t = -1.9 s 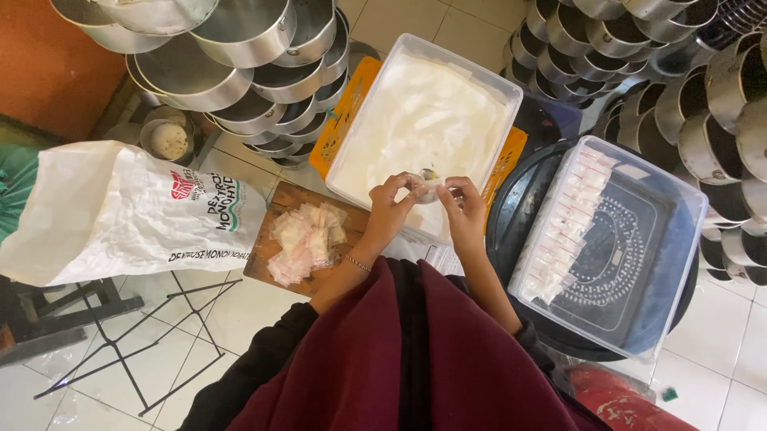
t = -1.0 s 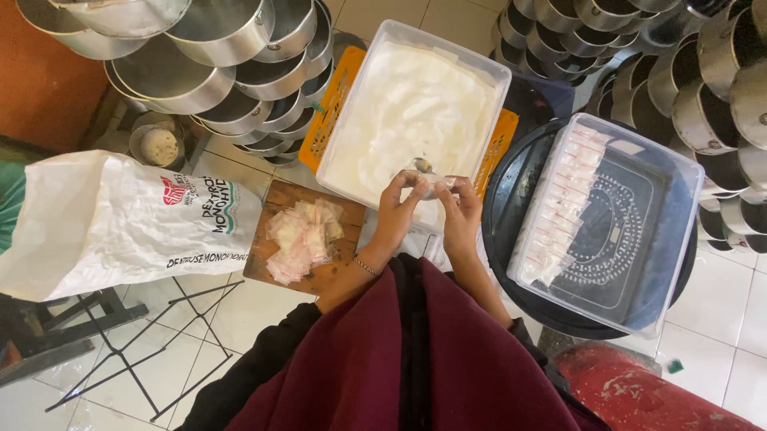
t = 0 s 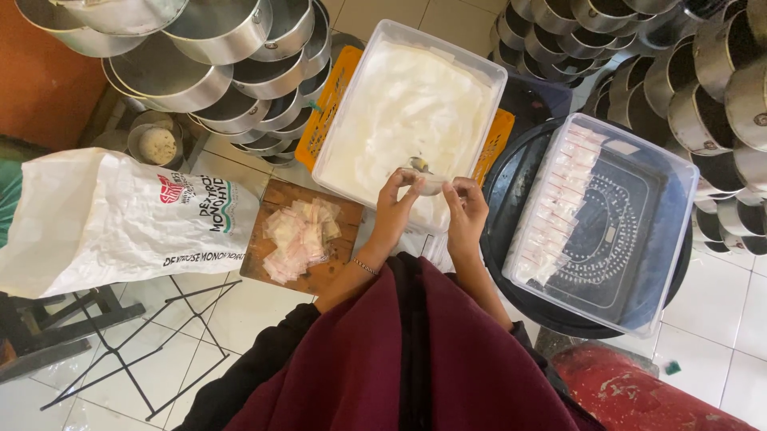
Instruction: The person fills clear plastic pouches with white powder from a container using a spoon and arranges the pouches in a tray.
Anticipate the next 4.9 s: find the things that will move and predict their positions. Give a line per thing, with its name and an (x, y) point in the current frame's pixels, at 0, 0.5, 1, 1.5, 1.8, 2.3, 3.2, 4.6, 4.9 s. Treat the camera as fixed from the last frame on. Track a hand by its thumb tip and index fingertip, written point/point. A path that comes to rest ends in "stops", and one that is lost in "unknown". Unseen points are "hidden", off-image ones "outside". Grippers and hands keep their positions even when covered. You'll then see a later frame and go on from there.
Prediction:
small clear plastic pouch: (431, 184) (430, 187) (431, 185) (432, 187) (434, 184) (434, 187) (553, 268) (559, 275) (559, 275)
left hand: (422, 182)/(420, 181) (429, 186)/(426, 181) (430, 180)/(429, 185) (425, 175)/(427, 179) (431, 181)/(427, 175) (424, 174)/(429, 175) (537, 259)/(532, 249) (511, 181)/(510, 176) (374, 153)/(372, 150)
right hand: (448, 187)/(451, 188) (443, 186)/(441, 186) (445, 187)/(445, 190) (449, 183)/(449, 184) (448, 180)/(448, 179) (456, 186)/(442, 184) (553, 269)/(562, 271) (577, 223)/(582, 225) (468, 195)/(471, 188)

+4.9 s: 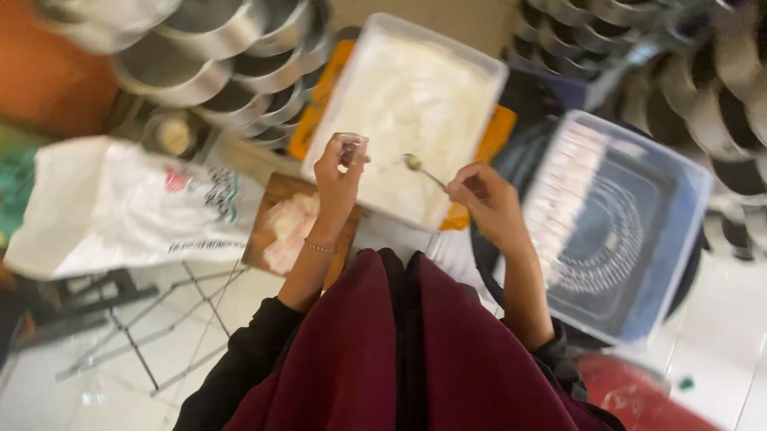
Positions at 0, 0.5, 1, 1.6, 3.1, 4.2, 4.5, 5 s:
small clear plastic pouch: hidden hidden hidden (272, 222) (257, 233) (398, 199) (429, 186) (421, 187)
left hand: (364, 146)/(362, 142) (200, 257)/(203, 258) (235, 258)/(237, 257) (280, 236)/(271, 234) (256, 236)/(256, 235) (399, 195)/(390, 190) (408, 198)/(407, 193) (410, 197)/(412, 193)
right hand: (456, 189)/(459, 182) (292, 222)/(294, 221) (286, 231)/(289, 232) (274, 224)/(273, 211) (257, 226)/(262, 226) (400, 202)/(411, 205) (412, 209)/(429, 211) (419, 201)/(429, 196)

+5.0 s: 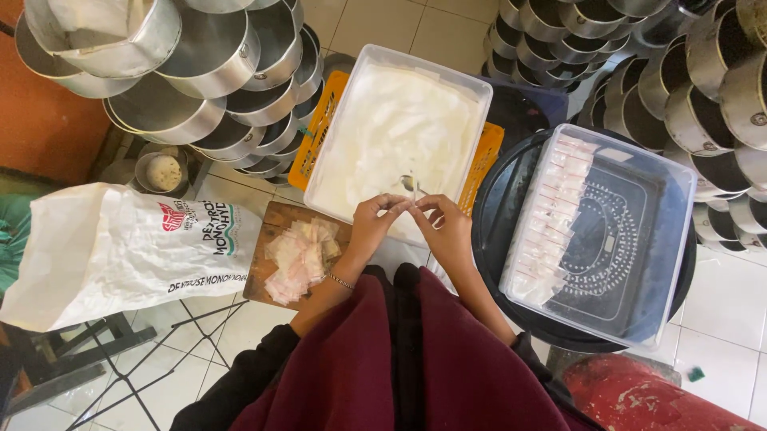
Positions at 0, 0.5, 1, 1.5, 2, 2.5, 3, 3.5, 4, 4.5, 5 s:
metal spoon: (422, 193) (422, 193) (422, 193) (422, 193) (435, 201) (425, 182) (405, 187) (428, 186) (442, 181) (428, 168) (400, 173)
small clear plastic pouch: (413, 195) (415, 194) (417, 196) (419, 197) (378, 194) (336, 201) (322, 201) (354, 193) (373, 190) (388, 187) (385, 185)
left hand: (404, 205)/(406, 201) (413, 208)/(408, 202) (424, 219)/(421, 189) (423, 209)/(424, 188) (391, 200)/(387, 181) (349, 200)/(341, 184) (336, 205)/(327, 187) (364, 196)/(361, 179) (381, 195)/(378, 179) (398, 195)/(393, 175) (394, 193)/(386, 173)
right hand: (413, 208)/(422, 203) (423, 201)/(433, 201) (424, 200)/(435, 196) (432, 191)/(441, 188) (455, 210)/(474, 202) (440, 180)/(434, 177) (438, 177)/(421, 183) (479, 171)/(460, 181) (493, 166)/(474, 177) (457, 134)/(448, 155) (395, 148)/(405, 154)

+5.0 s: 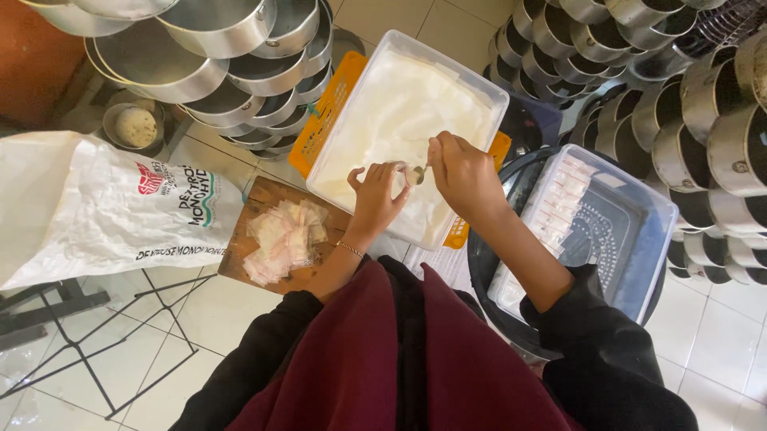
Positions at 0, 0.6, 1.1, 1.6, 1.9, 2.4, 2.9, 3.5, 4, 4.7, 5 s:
metal spoon: (423, 169) (439, 149) (410, 174) (416, 181) (437, 178) (454, 175) (428, 178) (446, 170) (451, 201) (442, 210) (442, 210)
small clear plastic pouch: (401, 178) (377, 178) (332, 179) (340, 184) (355, 182) (387, 185) (397, 187) (396, 181) (390, 177) (409, 180) (412, 183)
left hand: (409, 188)/(405, 166) (391, 181)/(380, 164) (349, 180)/(336, 161) (356, 185)/(345, 167) (370, 186)/(362, 168) (397, 193)/(393, 175) (411, 195)/(405, 176) (410, 191)/(401, 172) (404, 185)/(391, 168) (411, 190)/(402, 172) (406, 185)/(399, 179)
right hand: (431, 144)/(439, 151) (475, 135)/(466, 149) (450, 174)/(437, 178) (465, 174)/(447, 181) (491, 174)/(471, 181) (515, 159)/(492, 172) (438, 157)/(441, 166) (461, 169)/(460, 175) (474, 221)/(467, 220) (419, 189)/(426, 181) (422, 187)/(429, 183)

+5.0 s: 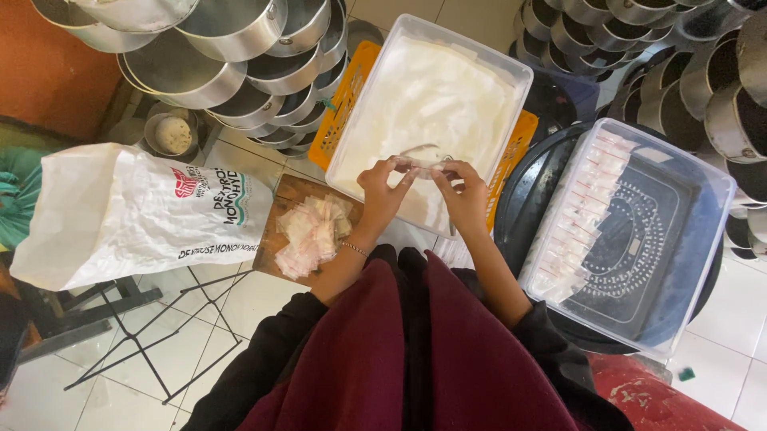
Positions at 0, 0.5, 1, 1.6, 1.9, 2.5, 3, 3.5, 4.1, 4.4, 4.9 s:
small clear plastic pouch: (423, 169) (425, 169) (430, 172) (428, 174) (434, 175) (432, 181) (440, 182) (476, 199) (572, 239) (603, 213) (635, 156)
left hand: (417, 171)/(409, 165) (419, 172)/(419, 163) (421, 173)/(421, 160) (426, 173)/(422, 165) (432, 176)/(427, 168) (428, 179)/(425, 174) (433, 177)/(432, 177) (470, 187)/(467, 186) (561, 228)/(561, 221) (598, 201)/(590, 197) (611, 182)/(627, 166)
right hand: (434, 172)/(441, 167) (443, 169)/(437, 158) (450, 168)/(449, 163) (442, 173)/(447, 168) (449, 173)/(451, 170) (439, 181)/(445, 178) (456, 183)/(456, 182) (480, 206)/(480, 205) (583, 244)/(580, 240) (615, 215)/(610, 211) (633, 162)/(629, 158)

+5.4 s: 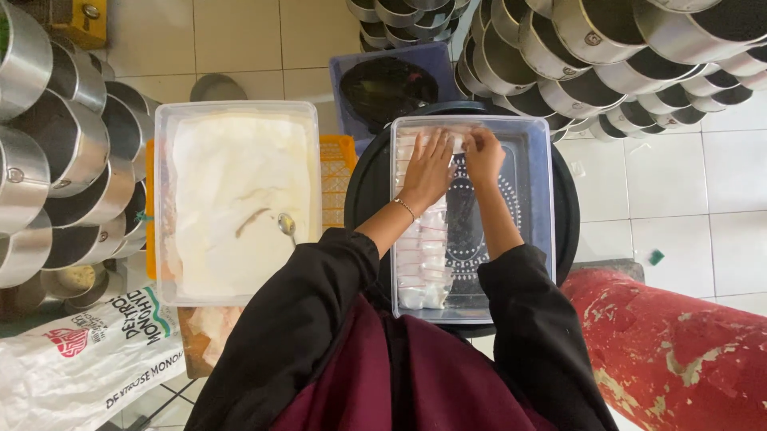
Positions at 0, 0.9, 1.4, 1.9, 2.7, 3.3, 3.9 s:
small clear plastic pouch: (459, 140) (450, 140) (439, 153) stops
small clear plastic pouch: hidden hidden hidden hidden hidden (217, 317) (205, 328)
left hand: (454, 168)/(450, 138) (447, 170)/(444, 141) (358, 171)/(347, 142) (75, 340)/(88, 323) (192, 361)/(201, 355) (206, 333)/(211, 328) (208, 335)/(204, 339)
right hand: (468, 137)/(470, 134) (464, 150)/(459, 139) (374, 137)/(366, 130) (130, 304)/(119, 303) (213, 325)/(211, 322) (226, 307)/(221, 298) (214, 331)/(205, 320)

